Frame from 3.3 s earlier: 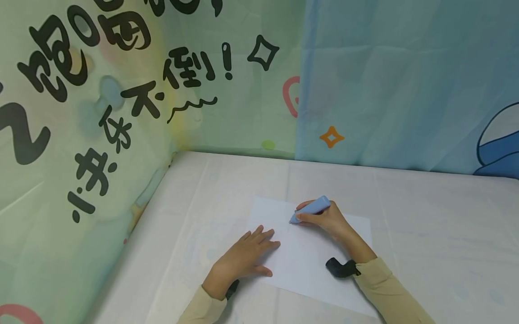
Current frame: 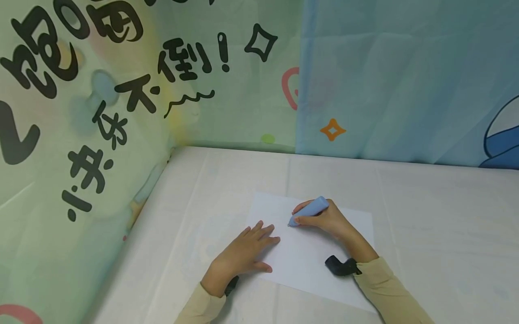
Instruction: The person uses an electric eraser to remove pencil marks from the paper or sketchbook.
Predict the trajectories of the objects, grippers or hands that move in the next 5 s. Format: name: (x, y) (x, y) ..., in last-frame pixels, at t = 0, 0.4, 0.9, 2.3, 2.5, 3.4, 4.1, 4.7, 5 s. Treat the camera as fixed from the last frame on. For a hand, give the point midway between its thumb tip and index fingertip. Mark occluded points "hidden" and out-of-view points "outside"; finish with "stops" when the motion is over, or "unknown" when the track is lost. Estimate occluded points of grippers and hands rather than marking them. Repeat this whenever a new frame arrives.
light blue electric eraser: (310, 210) (310, 210) (311, 209) (310, 211) (310, 210) (314, 206) (315, 203) stops
right hand: (309, 212) (309, 212) (311, 210) (309, 214) (310, 212) (313, 207) (314, 203) stops

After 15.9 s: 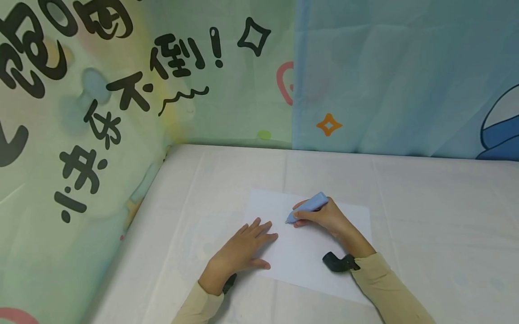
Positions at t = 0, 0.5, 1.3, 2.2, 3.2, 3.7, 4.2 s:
right hand: (308, 208) (310, 206) (309, 208) (310, 206) (311, 204) (313, 200) (314, 198)

